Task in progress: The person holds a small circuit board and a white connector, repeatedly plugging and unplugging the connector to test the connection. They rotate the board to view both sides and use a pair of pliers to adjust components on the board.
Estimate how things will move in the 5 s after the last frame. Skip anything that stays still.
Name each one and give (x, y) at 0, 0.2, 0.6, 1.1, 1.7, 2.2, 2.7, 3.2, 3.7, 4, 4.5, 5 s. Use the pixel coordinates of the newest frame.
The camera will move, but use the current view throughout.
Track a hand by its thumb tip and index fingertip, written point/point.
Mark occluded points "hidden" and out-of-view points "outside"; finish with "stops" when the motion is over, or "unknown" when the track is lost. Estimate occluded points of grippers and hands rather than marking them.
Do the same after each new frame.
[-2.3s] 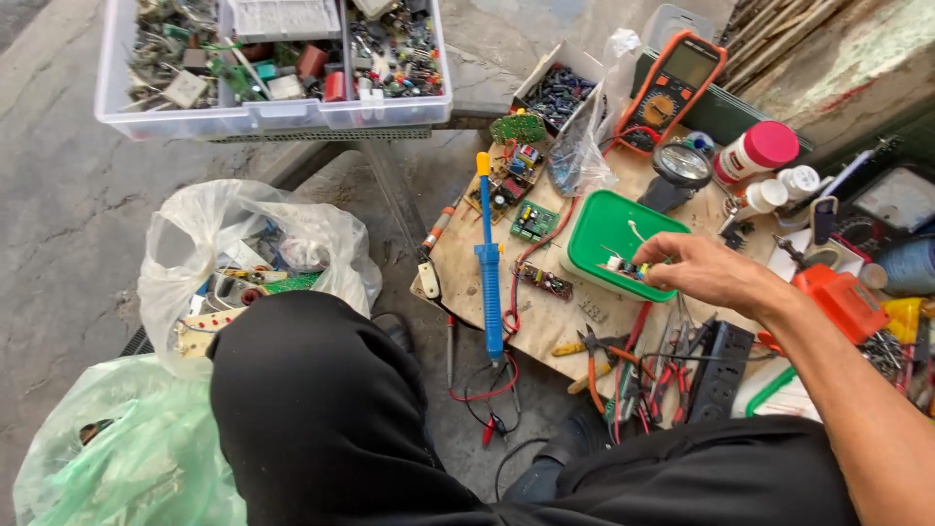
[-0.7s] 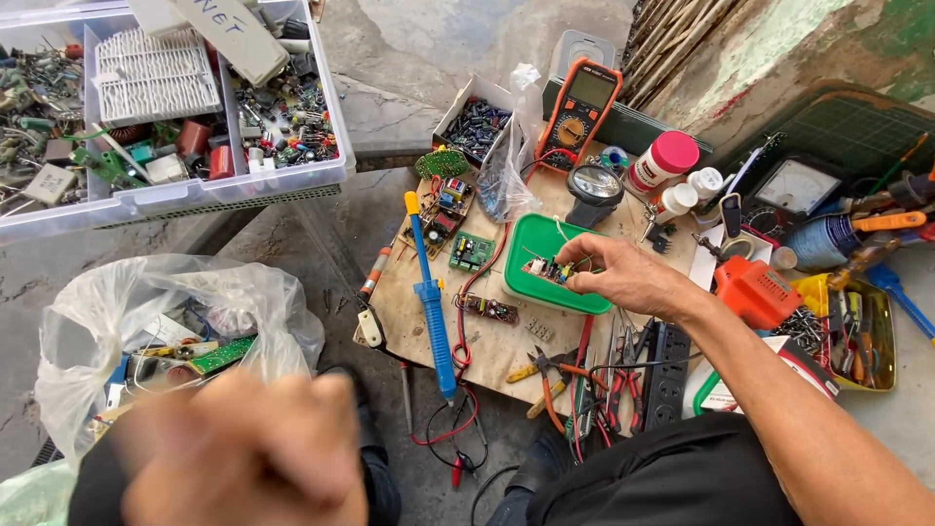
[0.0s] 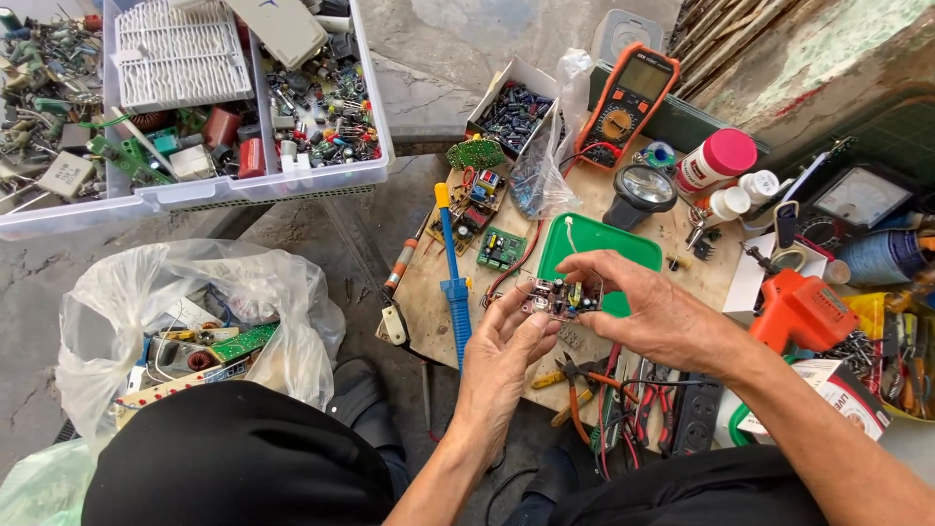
small brown circuit board with white connector wire: (562, 298) (568, 298) (579, 311) (568, 315) (560, 326) (553, 318) (560, 322) (566, 327) (575, 331) (578, 333) (575, 352) (585, 350)
left hand: (541, 315)/(534, 282) (541, 306)/(540, 290) (556, 319)/(536, 290) (550, 341)/(536, 306) (552, 361)/(530, 326) (550, 353)/(523, 325) (547, 356)/(529, 323) (552, 347)/(534, 325) (550, 345)/(541, 324) (544, 342)/(542, 322) (540, 358)/(537, 329) (556, 371)/(548, 333)
right hand: (578, 321)/(557, 274) (585, 321)/(561, 268) (636, 301)/(608, 264) (650, 270)/(633, 265) (611, 276)/(597, 247) (619, 270)/(595, 261) (644, 241)/(621, 232) (640, 244)/(619, 236) (632, 250)/(617, 239) (618, 270)/(604, 257) (609, 367)/(606, 338) (620, 373)/(623, 351)

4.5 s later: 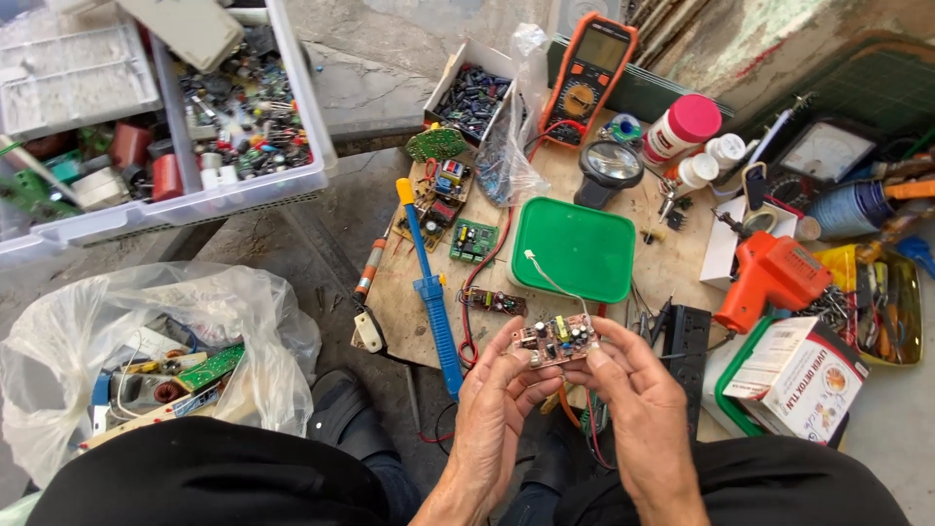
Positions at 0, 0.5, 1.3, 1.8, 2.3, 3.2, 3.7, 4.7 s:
left hand: (523, 351)/(519, 320) (540, 362)/(530, 324) (533, 348)/(525, 323) (551, 355)/(532, 319) (560, 372)/(533, 321) (571, 380)/(547, 333) (566, 379)/(543, 326) (575, 382)/(553, 333)
right hand: (593, 353)/(589, 323) (606, 357)/(607, 333) (590, 358)/(589, 337) (587, 370)/(578, 349) (564, 356)/(566, 340) (613, 350)/(602, 348) (642, 347)/(617, 345) (614, 351)/(602, 354)

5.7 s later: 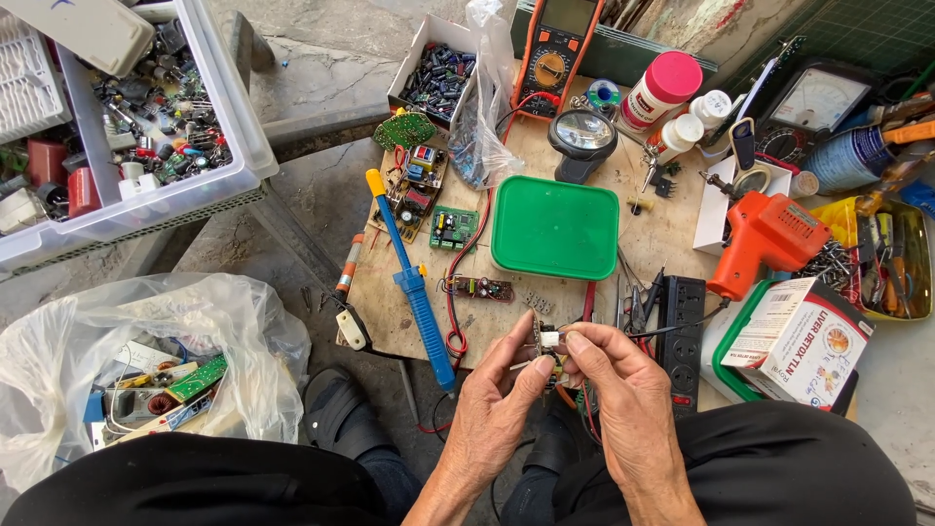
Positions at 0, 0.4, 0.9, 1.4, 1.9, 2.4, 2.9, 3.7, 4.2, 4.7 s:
small brown circuit board with white connector wire: (542, 345) (541, 344) (543, 354) (545, 367) (544, 367) (542, 363) (543, 355) (531, 355) stops
left hand: (546, 363)/(533, 311) (543, 362)/(533, 312) (544, 367)/(547, 327) (537, 361)/(557, 341) (537, 358)/(554, 341) (533, 353)/(554, 342) (540, 361)/(549, 329) (550, 377)/(503, 291) stops
right hand: (573, 341)/(566, 331) (568, 350)/(561, 334) (575, 359)/(565, 361) (580, 373)/(564, 356) (568, 374)/(567, 355) (570, 373)/(564, 349) (593, 354)/(565, 357) (582, 352)/(574, 345) (579, 355)/(570, 342) (582, 346)/(571, 324)

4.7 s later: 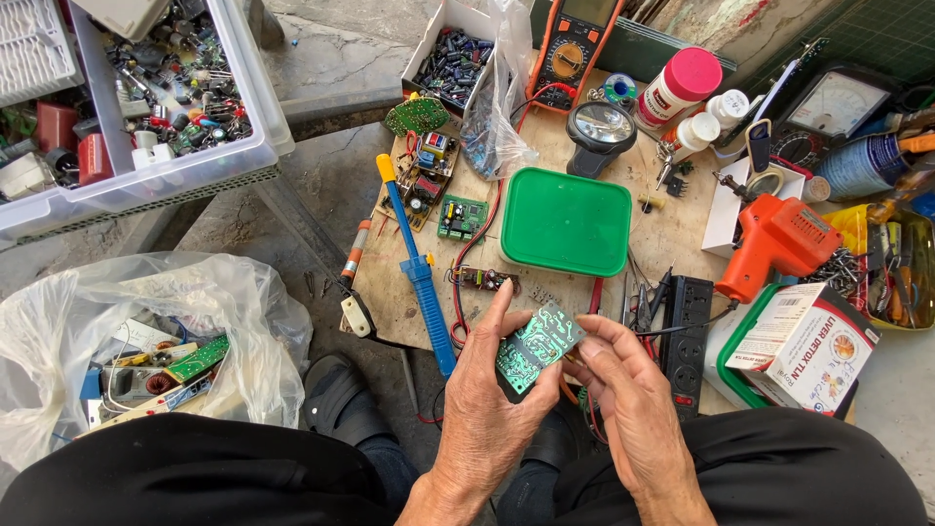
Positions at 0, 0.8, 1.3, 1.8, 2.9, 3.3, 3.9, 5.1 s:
small brown circuit board with white connector wire: (538, 348) (550, 344) (556, 351) (557, 350) (549, 352) (548, 353) (549, 355) (553, 358)
left hand: (554, 369)/(510, 285) (564, 372)/(550, 349) (559, 373)/(562, 348) (537, 352)/(553, 343) (523, 346)/(540, 340) (518, 345)/(536, 340) (517, 349)/(538, 341) (535, 347)/(547, 346)
right hand: (589, 344)/(578, 321) (595, 337)/(587, 321) (596, 335)/(592, 319) (613, 333)/(591, 319) (589, 341)/(576, 326) (600, 338)/(588, 320) (586, 343)/(582, 325) (584, 339)/(584, 330)

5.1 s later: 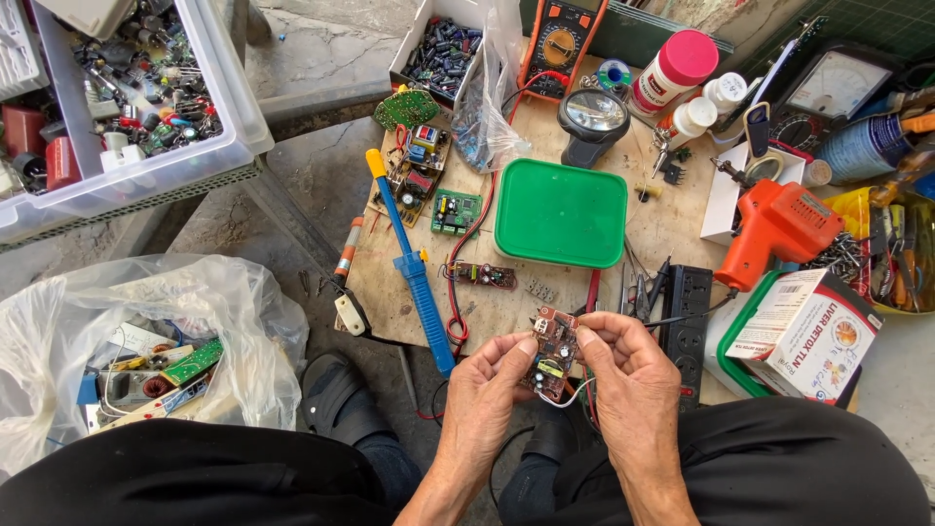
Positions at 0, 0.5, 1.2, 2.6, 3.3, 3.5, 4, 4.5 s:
small brown circuit board with white connector wire: (551, 352) (542, 350) (525, 343) (526, 348) stops
left hand: (531, 342)/(544, 340) (519, 337)/(538, 325) (536, 346)/(533, 312) (532, 349)/(531, 317) (531, 350)/(527, 320) stops
right hand: (581, 332)/(581, 323) (572, 340)/(575, 320) (557, 350)/(557, 329) (556, 355)/(556, 332) (554, 357)/(555, 336) (556, 355)/(555, 333) (556, 357)/(555, 335) (556, 355)/(547, 339)

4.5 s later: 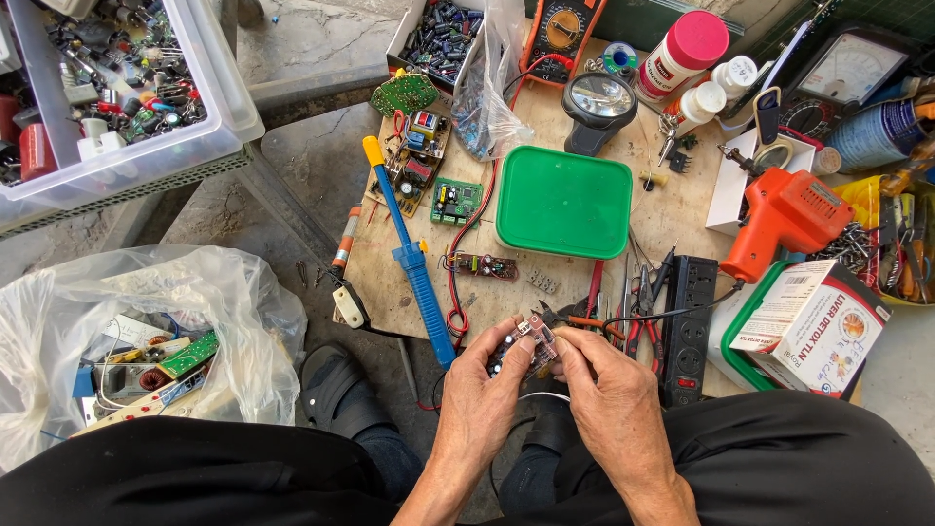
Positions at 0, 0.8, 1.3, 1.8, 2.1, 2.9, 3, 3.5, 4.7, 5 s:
left hand: (529, 339)/(526, 317) (516, 333)/(533, 321) (507, 328)/(525, 319) (508, 330)/(525, 320) (509, 330)/(526, 324) (507, 330)/(524, 317) (512, 329)/(527, 316) (523, 334)/(532, 311) (552, 354)/(529, 298) (553, 361)/(535, 295)
right hand: (559, 349)/(550, 332) (564, 332)/(549, 326) (573, 329)/(554, 318) (572, 328)/(554, 319) (566, 328)/(549, 319) (557, 340)/(549, 316) (554, 342)/(547, 316) (553, 345)/(547, 314) (553, 341)/(557, 307) (559, 340)/(560, 306)

